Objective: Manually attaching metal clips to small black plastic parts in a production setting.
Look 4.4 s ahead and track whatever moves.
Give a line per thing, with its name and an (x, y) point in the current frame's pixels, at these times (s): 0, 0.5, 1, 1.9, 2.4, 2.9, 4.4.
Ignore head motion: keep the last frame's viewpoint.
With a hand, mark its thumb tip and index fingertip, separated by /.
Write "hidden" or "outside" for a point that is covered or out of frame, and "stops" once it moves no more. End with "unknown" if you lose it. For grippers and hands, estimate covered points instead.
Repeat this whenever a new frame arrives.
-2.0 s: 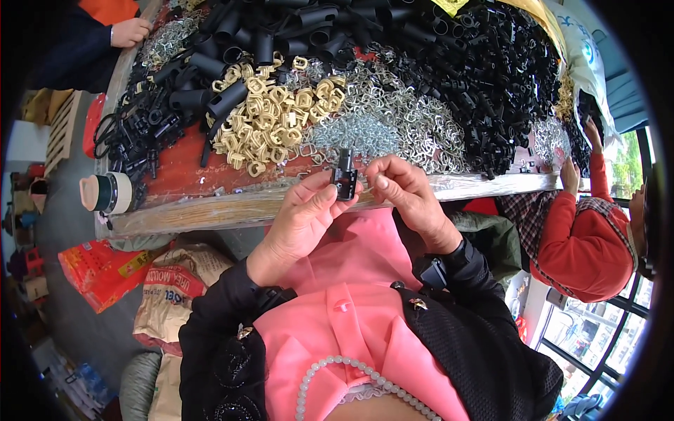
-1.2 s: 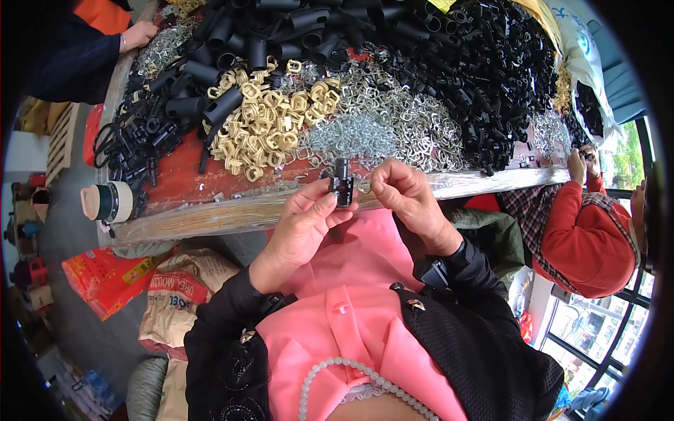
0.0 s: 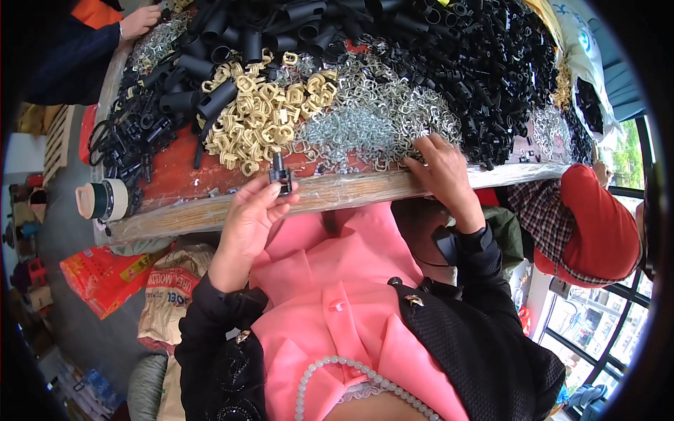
small black plastic latch body: (280, 176) (318, 176) (312, 173) (290, 152) (272, 135) (298, 158) (312, 159)
beige plastic ring clip: hidden hidden hidden (323, 129) (298, 137) (314, 155) (315, 172)
left hand: (279, 190)/(291, 180) (307, 183)/(317, 177) (304, 181)/(313, 173) (285, 166)/(292, 153) (265, 152)/(272, 137) (289, 174)/(295, 155) (303, 168)/(315, 162)
right hand: (410, 157)/(420, 148) (421, 149)/(440, 139) (431, 83)/(435, 78) (325, 118)/(329, 127) (299, 125)/(300, 136) (322, 152)/(325, 148) (418, 85)/(425, 78)

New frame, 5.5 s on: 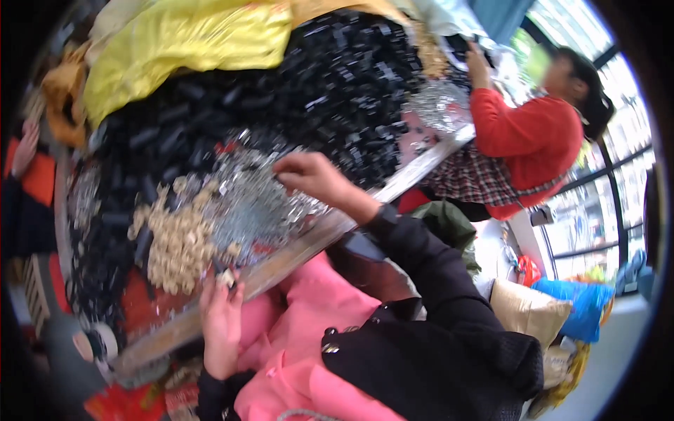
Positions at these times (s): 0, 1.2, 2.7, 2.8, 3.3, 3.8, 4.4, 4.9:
small black plastic latch body: (224, 276) (220, 292) (202, 285) (201, 288) (221, 305) (231, 314) (238, 311) hidden
black plastic tube sleeve with tail: hidden hidden (246, 120) (241, 128) (307, 165) (249, 307) (253, 306) (255, 317)
beige plastic ring clip: (227, 280) (225, 299) (204, 293) (204, 297) (222, 314) (232, 314) (237, 310) hidden
small black plastic button: (277, 174) (232, 300) hidden hidden hidden hidden hidden hidden
left hand: (220, 282)/(219, 266) (218, 305)/(221, 289) (194, 295)/(202, 281) (194, 299)/(201, 284) (212, 317)/(216, 298) (234, 319)/(237, 301) (240, 313)/(242, 300) (239, 313)/(240, 290)
right hand: (281, 178)/(276, 171) (237, 299)/(230, 296) (247, 132)/(245, 115) (245, 136)/(245, 117) (312, 147)/(292, 151) (239, 291)/(239, 295) (239, 285)/(242, 296) (251, 320)/(229, 297)

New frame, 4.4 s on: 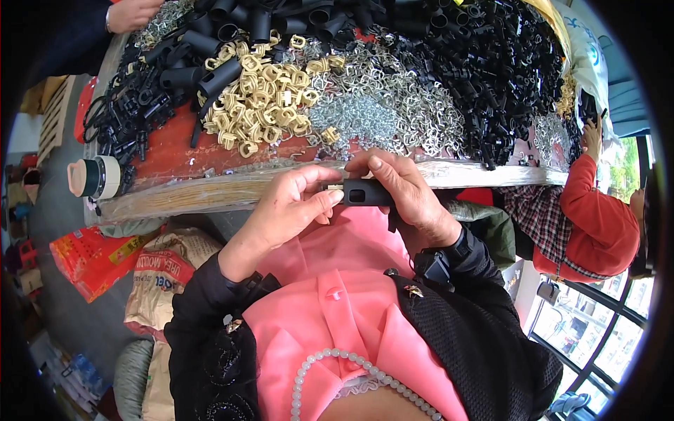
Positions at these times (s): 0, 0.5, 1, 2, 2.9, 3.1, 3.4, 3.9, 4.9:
small black plastic latch body: hidden hidden hidden hidden hidden (131, 148) (142, 154) (249, 161) (339, 160)
black plastic tube sleeve with tail: (368, 193) (370, 207) (377, 207) hidden hidden hidden hidden hidden hidden
left hand: (342, 194)/(344, 181) (349, 192)/(351, 168) (330, 169)/(341, 162) (262, 147)/(254, 126) (148, 147)/(129, 136) (137, 153)/(124, 144) (149, 156)/(139, 143) (248, 168)/(245, 144) (341, 162)/(339, 142)
right hand: (373, 159)/(351, 175) (378, 206)/(351, 167) (395, 236)/(345, 174) (467, 230)/(464, 220) (313, 141)/(319, 133) (299, 114)/(304, 103) (325, 140)/(323, 128) (381, 149)/(384, 142) (417, 139)/(417, 131)

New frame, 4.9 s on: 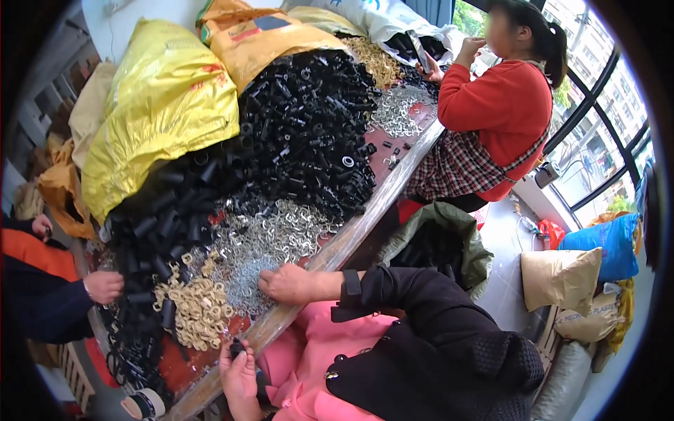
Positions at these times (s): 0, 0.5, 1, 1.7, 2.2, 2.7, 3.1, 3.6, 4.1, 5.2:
small black plastic latch body: (237, 348) (251, 324) (247, 320) (248, 315) (286, 317) hidden hidden hidden hidden (240, 333)
left hand: (238, 350)/(231, 339) (264, 316)/(255, 309) (260, 310)/(257, 311) (251, 312)/(252, 308) (277, 315)/(286, 310) (306, 315)/(313, 311) (309, 323)/(314, 317) (304, 326)/(311, 321) (294, 327)/(302, 319) (237, 341)/(242, 333)
right hand: (272, 291)/(269, 285) (267, 306)/(271, 305) (262, 307)/(270, 313) (260, 314)/(267, 319) (301, 320)/(303, 309) (333, 317)/(331, 307) (335, 326)/(332, 317) (325, 328)/(323, 318) (308, 328)/(309, 321) (264, 272)/(266, 276)

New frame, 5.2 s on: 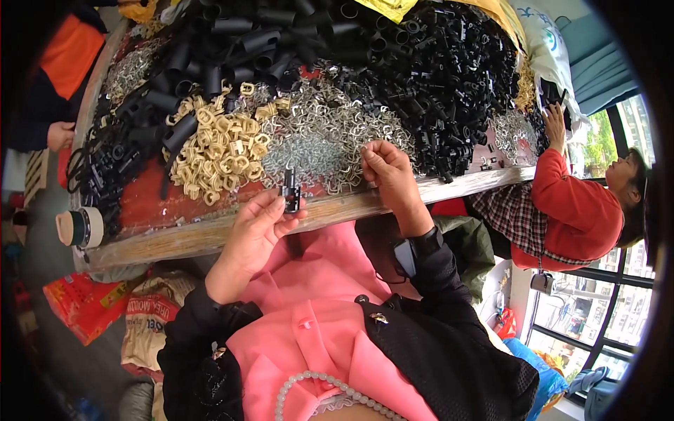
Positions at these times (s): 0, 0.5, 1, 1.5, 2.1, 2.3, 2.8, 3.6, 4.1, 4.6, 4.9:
small black plastic latch body: (290, 193) (301, 202) (295, 207) (300, 217) (304, 221) (304, 218) (304, 219) (280, 226) (265, 226) (252, 227) (251, 229)
silver metal clip: (364, 148) (321, 210) (311, 219) (310, 222) (310, 225) (310, 222) hidden hidden hidden hidden hidden
left hand: (278, 200)/(289, 195) (286, 208)/(300, 201) (278, 212)/(296, 206) (284, 223)/(298, 216) (288, 227)/(303, 217) (289, 223)/(305, 216) (296, 224)/(309, 219) (266, 230)/(278, 219) unknown
right hand: (368, 149)/(364, 155) (332, 203)/(331, 208) (320, 219)/(322, 217) (312, 238)/(313, 238) (314, 226)/(320, 221) (314, 224)/(320, 219) (316, 230)/(317, 225) (432, 229)/(411, 228) (503, 314)/(499, 326) outside outside

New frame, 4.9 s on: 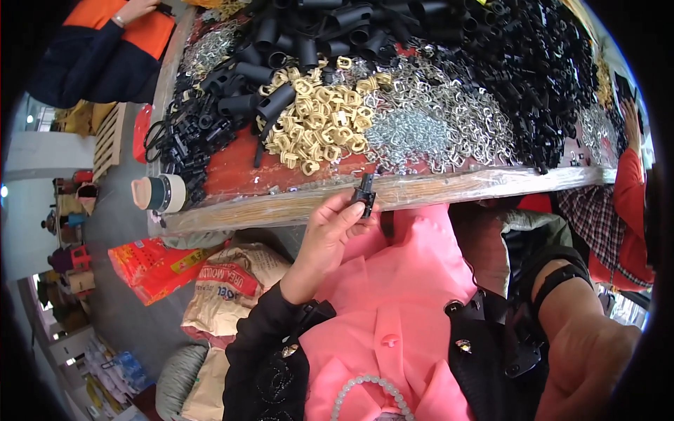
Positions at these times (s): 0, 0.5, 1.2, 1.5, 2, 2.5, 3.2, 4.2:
small black plastic latch body: (364, 196) (376, 202) (353, 179) (354, 180) (373, 186) (357, 160) (335, 167) (343, 160)
beige plastic ring clip: hidden hidden hidden hidden hidden (378, 73) (350, 82) (357, 181)
left hand: (357, 206)/(368, 194) (357, 213)/(368, 202) (344, 189)/(357, 179) (338, 192)/(354, 180) (362, 198)/(375, 185) (343, 166)/(359, 164) (322, 173)/(335, 172) (327, 170)/(342, 164)

